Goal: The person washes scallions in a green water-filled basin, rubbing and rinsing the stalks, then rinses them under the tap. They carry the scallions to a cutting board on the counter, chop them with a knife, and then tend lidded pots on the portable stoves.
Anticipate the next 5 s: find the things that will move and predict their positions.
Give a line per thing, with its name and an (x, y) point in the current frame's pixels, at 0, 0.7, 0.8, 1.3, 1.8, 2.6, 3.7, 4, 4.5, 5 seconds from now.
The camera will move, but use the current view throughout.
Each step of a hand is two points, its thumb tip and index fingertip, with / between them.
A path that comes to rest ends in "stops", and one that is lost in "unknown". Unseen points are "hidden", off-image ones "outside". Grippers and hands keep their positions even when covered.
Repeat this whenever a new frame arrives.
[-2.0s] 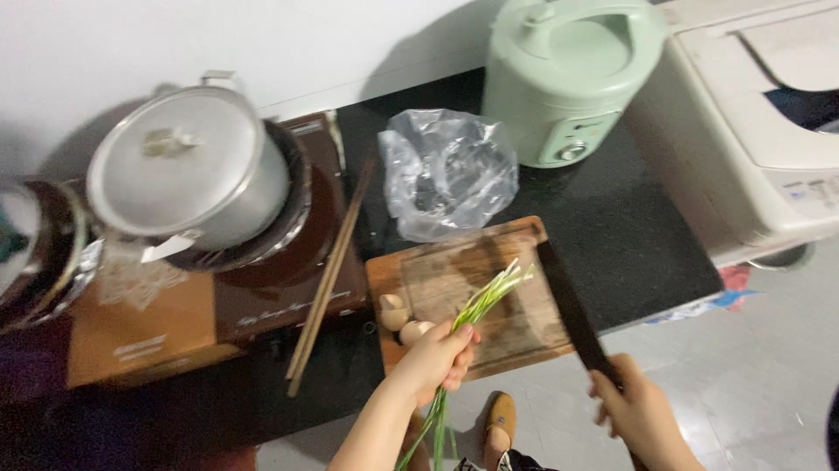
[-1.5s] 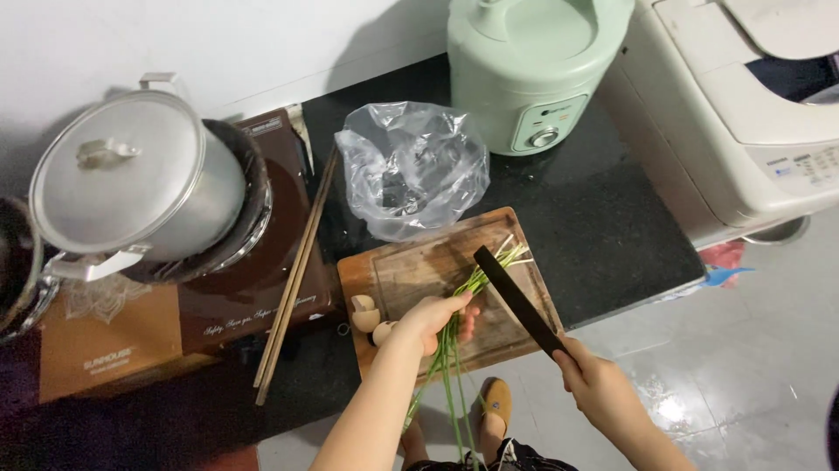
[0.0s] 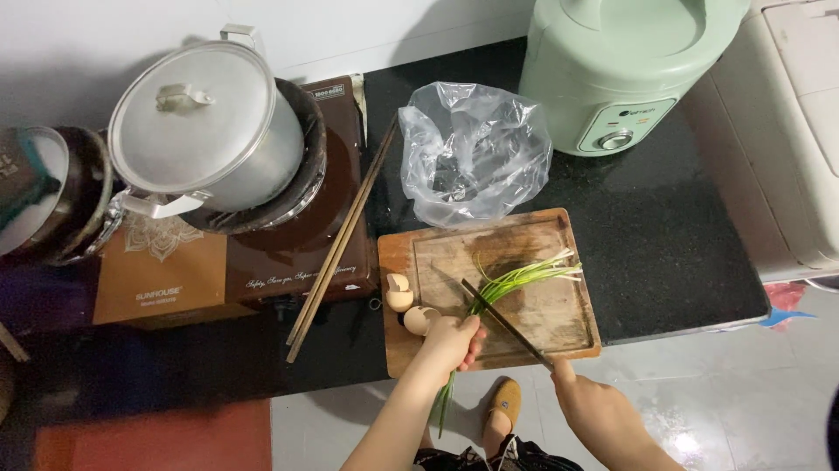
bunch of scallions: (490, 293) (505, 274) (504, 277) (505, 278) (576, 241) (562, 264) (510, 278) stops
kitchen knife with wooden handle: (523, 340) (517, 319) (515, 314) (488, 308) (592, 291) (630, 330) (508, 342) (539, 342) (557, 331) (569, 333)
left hand: (475, 321)/(481, 341) (464, 327)/(470, 344) (462, 323)/(470, 336) (452, 350)/(461, 365) (577, 245)/(554, 246) (553, 289)/(550, 252) (389, 337)/(390, 323) (407, 353)/(381, 313) (412, 305)/(377, 288) (413, 296)/(384, 290)
right hand: (558, 387)/(559, 361) (541, 350)/(549, 351) (537, 348)/(546, 355) (498, 346)/(509, 347) (562, 290)/(563, 298) (625, 357)/(626, 343) (540, 383)/(535, 361) (586, 381)/(572, 339) (581, 351)/(566, 311) (484, 307)/(479, 287)

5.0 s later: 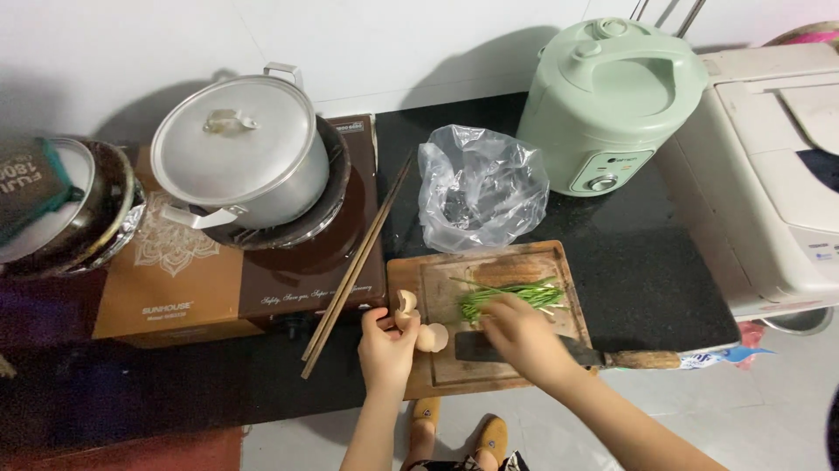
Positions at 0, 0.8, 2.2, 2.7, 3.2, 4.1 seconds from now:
nested eggshell pieces: (405, 310) (395, 329) (591, 435) outside outside outside
eggshell half: (433, 338) (433, 338) outside outside outside outside
left hand: (417, 317)/(388, 312) (402, 338)/(385, 316) (602, 461)/(606, 413) outside outside outside
right hand: (486, 326)/(481, 308) (400, 324)/(399, 311) outside outside outside outside

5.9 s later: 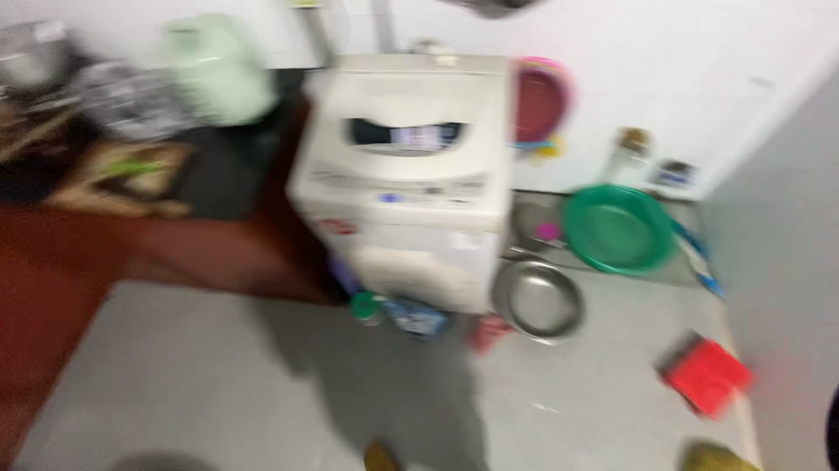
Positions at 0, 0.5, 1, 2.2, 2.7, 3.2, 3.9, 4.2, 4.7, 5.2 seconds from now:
bunch of scallions: (126, 169) (126, 169) (126, 169) (143, 161) (124, 158) (140, 166) (130, 165) (120, 164) (140, 167) (144, 168)
kitchen knife with wooden handle: (136, 199) (136, 199) (136, 199) (112, 190) (135, 215) (118, 187) (119, 186) (123, 191) (125, 198) (140, 199)

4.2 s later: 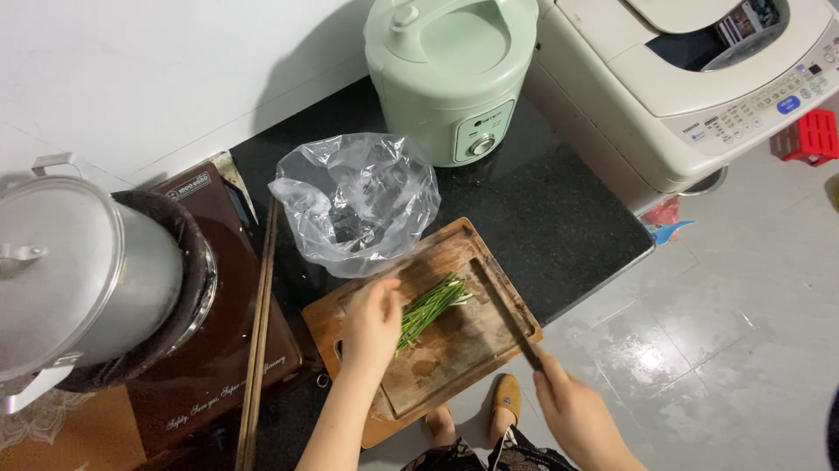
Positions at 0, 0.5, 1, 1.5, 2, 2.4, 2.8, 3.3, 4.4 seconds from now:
bunch of scallions: (425, 311) (445, 293) (443, 291) (428, 305) (440, 293) (440, 296) (428, 302) (424, 302) (432, 299)
kitchen knife with wooden handle: (516, 331) (487, 343) (470, 333) (488, 330) (478, 353) (461, 340) (472, 331) (476, 337) (448, 352)
left hand: (403, 295)/(399, 285) (438, 312)/(440, 298) (434, 316)/(436, 309) (413, 285)/(411, 281) (425, 326)/(426, 309) (425, 325)/(425, 322) (415, 305)/(414, 296) (400, 297)/(401, 286) (410, 334)/(410, 327)
right hand: (533, 379)/(533, 346) (508, 391)/(503, 349) (491, 375)/(493, 357) (506, 376)/(515, 364) (500, 401)/(502, 365) (488, 394)/(487, 368) (491, 372)/(501, 365) (495, 382)/(505, 376) (478, 396)/(474, 371)

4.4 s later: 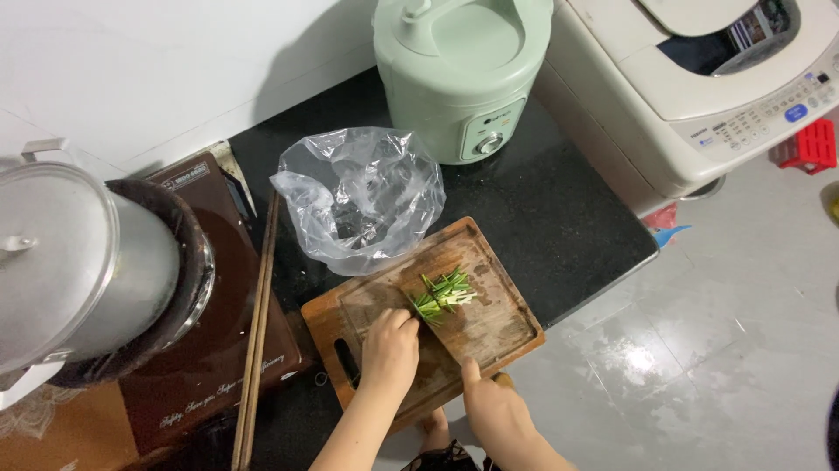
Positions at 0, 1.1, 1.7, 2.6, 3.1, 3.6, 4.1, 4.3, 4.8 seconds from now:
kitchen knife with wooden handle: (451, 351) (451, 363) (435, 342) (441, 363) (436, 353) (449, 340) (440, 367) (442, 376) (437, 370)
left hand: (414, 332)/(414, 325) (405, 348)/(396, 323) (404, 340)/(400, 332) (404, 350)/(388, 318) (400, 349)/(399, 346) (397, 325)/(397, 324) (373, 327)/(370, 323) (383, 355)/(371, 344) (385, 360)/(380, 362)
right hand: (479, 396)/(476, 370) (477, 405)/(479, 385) (466, 381)/(467, 368) (466, 406)/(472, 385) (469, 399)/(465, 372) (468, 378)/(481, 374) (469, 407)/(478, 397) (471, 419)/(478, 408) (468, 410)/(470, 392)

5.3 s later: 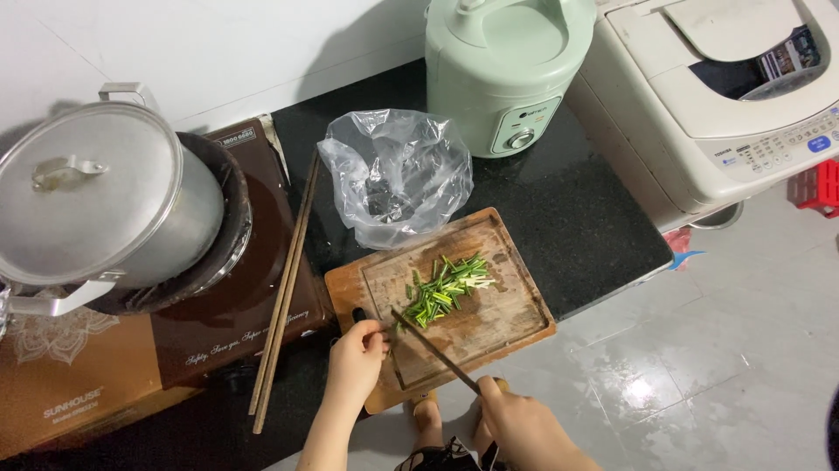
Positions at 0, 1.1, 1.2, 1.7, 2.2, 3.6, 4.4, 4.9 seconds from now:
kitchen knife with wooden handle: (454, 366) (452, 374) (450, 372) (496, 363) (507, 360) (533, 369) (524, 394) (495, 345)
left hand: (381, 335)/(383, 327) (393, 337)/(388, 338) (394, 337)/(389, 341) (429, 345)/(433, 300) (417, 318)/(426, 273) (423, 304)/(416, 300) (413, 307)/(413, 302) (410, 321)/(405, 316)
right hand: (487, 407)/(494, 399) (485, 414)/(492, 409) (486, 417)/(489, 406) (508, 394)/(506, 398) (517, 389)/(514, 392) (568, 419)/(565, 372) (559, 422)/(535, 379) (512, 365)/(494, 326)

